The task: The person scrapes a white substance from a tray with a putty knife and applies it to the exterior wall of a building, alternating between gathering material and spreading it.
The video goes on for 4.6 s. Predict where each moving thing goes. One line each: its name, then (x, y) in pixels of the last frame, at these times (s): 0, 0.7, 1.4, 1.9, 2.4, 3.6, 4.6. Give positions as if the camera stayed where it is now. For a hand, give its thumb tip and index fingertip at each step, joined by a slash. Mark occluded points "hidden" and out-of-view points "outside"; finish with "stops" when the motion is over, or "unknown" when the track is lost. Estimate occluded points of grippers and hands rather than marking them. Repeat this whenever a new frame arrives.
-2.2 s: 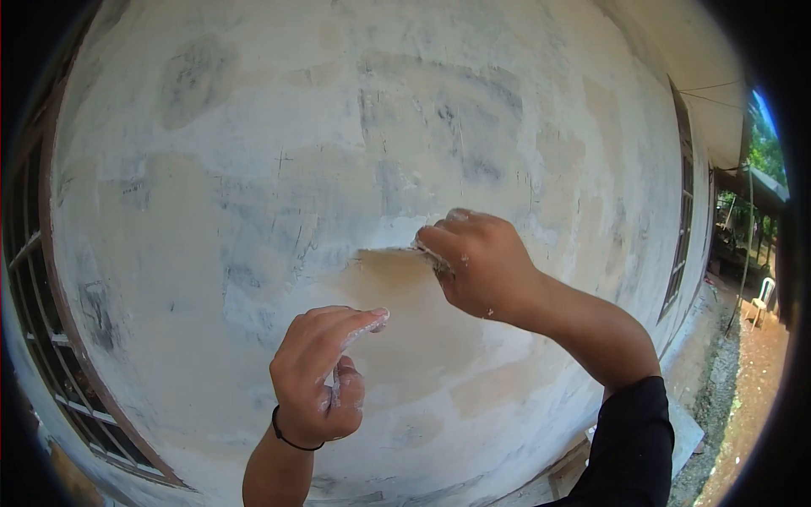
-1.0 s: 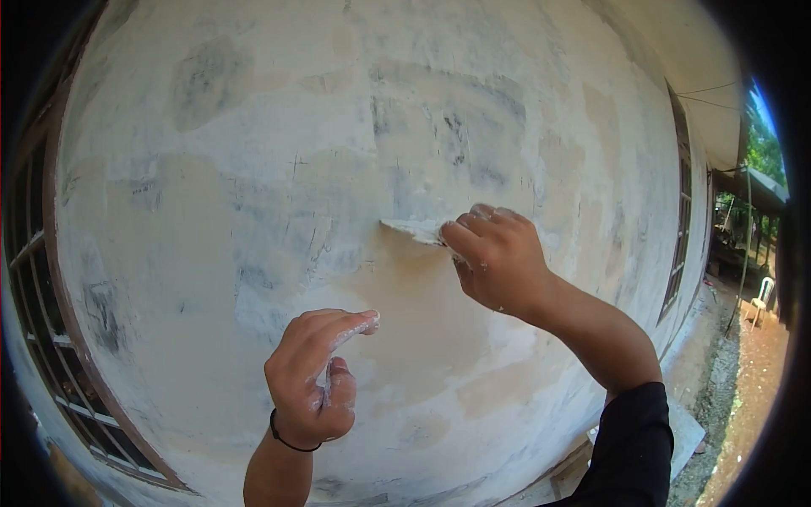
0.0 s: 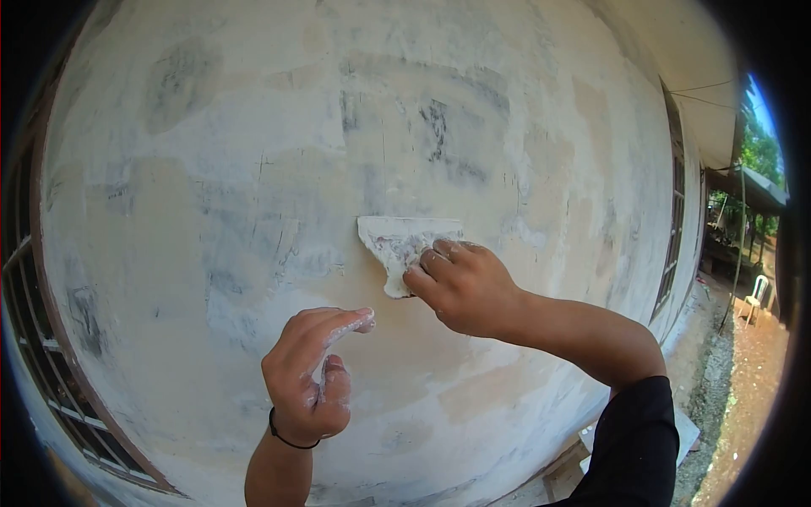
wide plaster-covered putty knife: (405, 246) (397, 129) (370, 120) (401, 223) (474, 147) (501, 123) (677, 287)
left hand: (335, 361)/(355, 316) (311, 378)/(331, 326) (308, 375)/(336, 308) (309, 374)/(330, 319) (273, 386)/(287, 335) (253, 445)/(271, 396) (681, 348)/(682, 327)
right hand: (427, 281)/(424, 274) (421, 107)/(394, 88) (409, 148)/(399, 141) (429, 234)/(427, 219) (502, 139)/(503, 126) (512, 142)/(516, 133) (685, 284)/(680, 279)

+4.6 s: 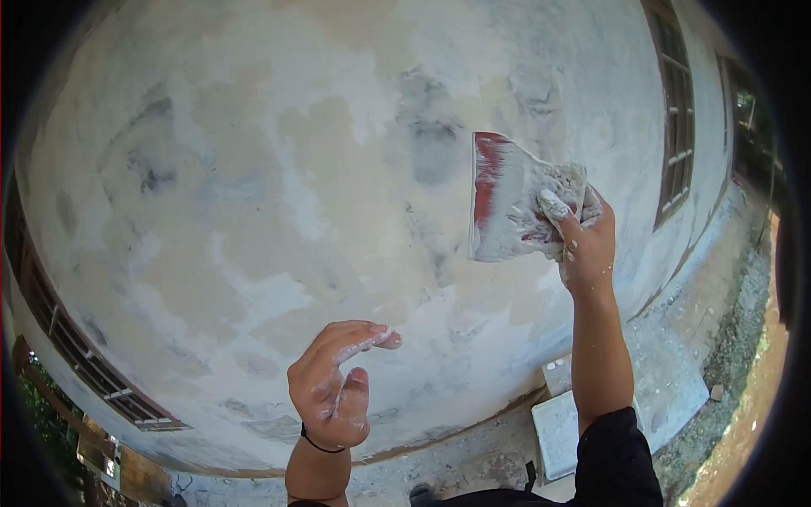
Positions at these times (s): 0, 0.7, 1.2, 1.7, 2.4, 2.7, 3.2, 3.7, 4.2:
wide plaster-covered putty knife: (520, 199) (625, 403) (613, 400) (608, 410) (613, 416) (608, 426) (618, 412) (613, 408) (610, 404)
left hand: (362, 369)/(375, 323) (577, 405)/(587, 396) (577, 413)/(585, 406) (572, 424)/(580, 419) (574, 414)/(584, 412) (581, 415)/(591, 415) (580, 414)/(590, 414) (574, 408)/(587, 409) (575, 409)/(587, 409)
right hand: (542, 193)/(538, 178) (627, 408)/(630, 405) (615, 410)/(615, 406) (605, 419)/(607, 414) (620, 419)/(624, 417) (614, 428)/(615, 432) (610, 419)/(614, 414) (602, 414)/(607, 410) (604, 413)/(608, 409)

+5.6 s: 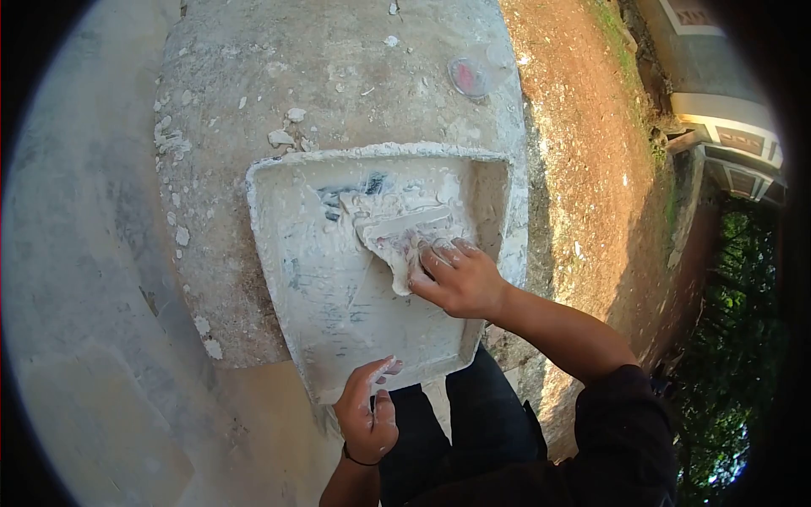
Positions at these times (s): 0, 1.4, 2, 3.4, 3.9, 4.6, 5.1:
wide plaster-covered putty knife: (403, 240) (421, 221) (421, 228) (390, 263) (377, 230) (375, 293) outside
left hand: (379, 397)/(387, 360) (366, 408)/(374, 373) (369, 414)/(376, 379) (366, 415)/(370, 384) (373, 410)/(379, 379) (359, 449)/(357, 422) outside
right hand: (428, 287)/(416, 277) (446, 262)/(428, 245) (431, 273)/(425, 247) (420, 303)/(404, 289) (400, 271)/(384, 255) (420, 306)/(394, 283) outside

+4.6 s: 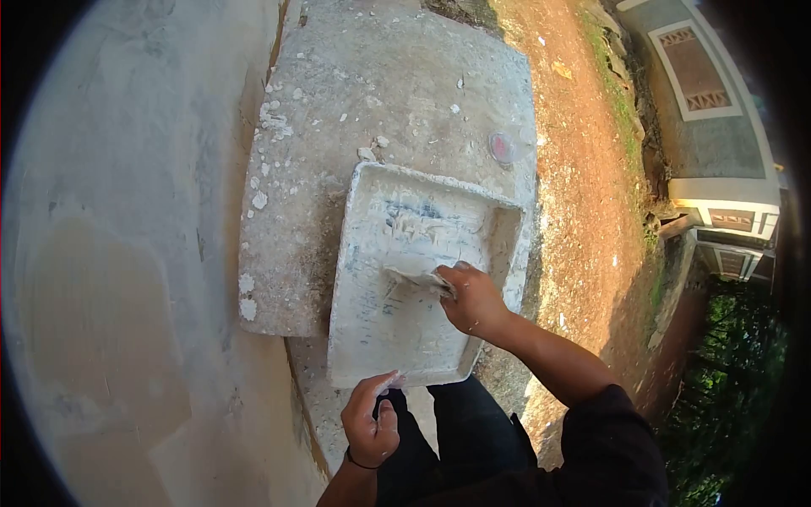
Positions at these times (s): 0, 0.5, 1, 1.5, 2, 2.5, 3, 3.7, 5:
wide plaster-covered putty knife: (421, 280) (429, 487) hidden hidden hidden hidden hidden hidden hidden
left hand: (385, 407)/(392, 376) outside unknown
right hand: (453, 295)/(437, 274) (471, 472)/(437, 460) unknown

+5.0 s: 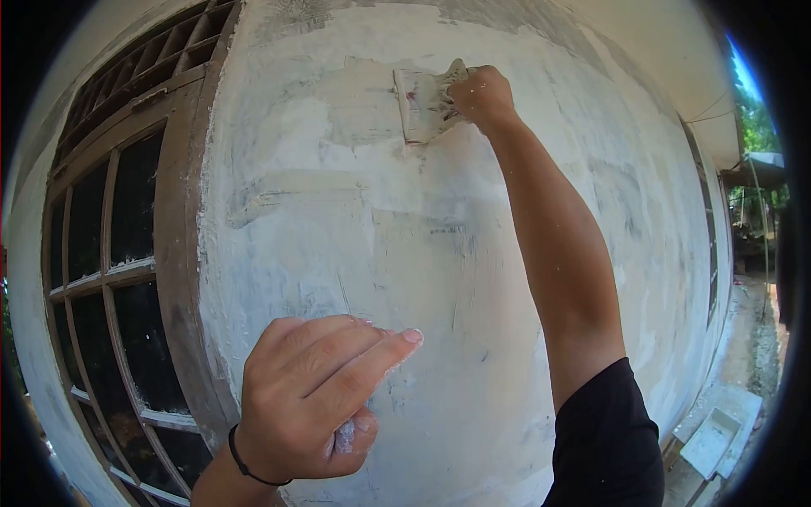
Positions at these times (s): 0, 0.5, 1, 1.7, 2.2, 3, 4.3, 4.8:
wide plaster-covered putty knife: (428, 103) (395, 68) (294, 71) (384, 173) (446, 114) (391, 172) (407, 99) (432, 93)
left hand: (344, 400)/(401, 341) (278, 420)/(312, 373) (261, 432)/(297, 384) (359, 411)/(409, 365) (392, 411)/(447, 359) (391, 406)/(440, 357) (319, 451)/(364, 391) (280, 459)/(310, 397)
right hand: (454, 90)/(461, 98) (410, 92)/(409, 90) (324, 92)/(321, 94) (411, 211)/(408, 203) (473, 94)/(478, 99) (415, 213)/(409, 207) (437, 88)/(435, 84) (460, 92)/(447, 68)

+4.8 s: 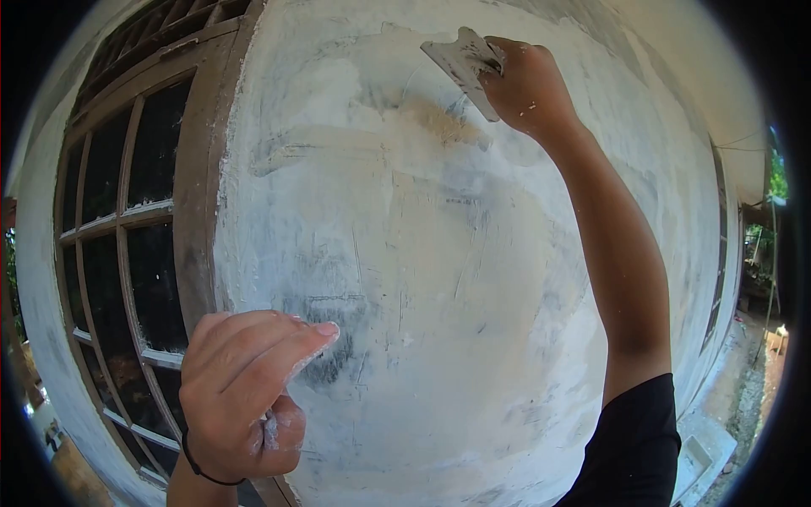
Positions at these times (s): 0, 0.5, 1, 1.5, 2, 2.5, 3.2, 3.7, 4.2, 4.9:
wide plaster-covered putty knife: (465, 70) (485, 82) (424, 115) (454, 92) (528, 73) (324, 100) (524, 63) (317, 62) (532, 80) (370, 100)
left hand: (278, 396)/(316, 337) (366, 386)/(402, 327) (334, 369)/(368, 320) (341, 362)/(387, 308) (286, 368)/(321, 319) (267, 361)/(295, 313) (273, 323)/(308, 246) (216, 349)/(242, 271) (298, 326)/(336, 264) (212, 352)/(228, 293)
right hand: (493, 73)/(483, 49) (515, 84)/(503, 64) (428, 153)/(430, 148) (481, 82)/(487, 91) (526, 54)/(530, 52) (309, 42)/(317, 41) (524, 43)/(529, 40) (318, 22)/(324, 25) (555, 72)/(558, 82) (323, 122)/(323, 123)

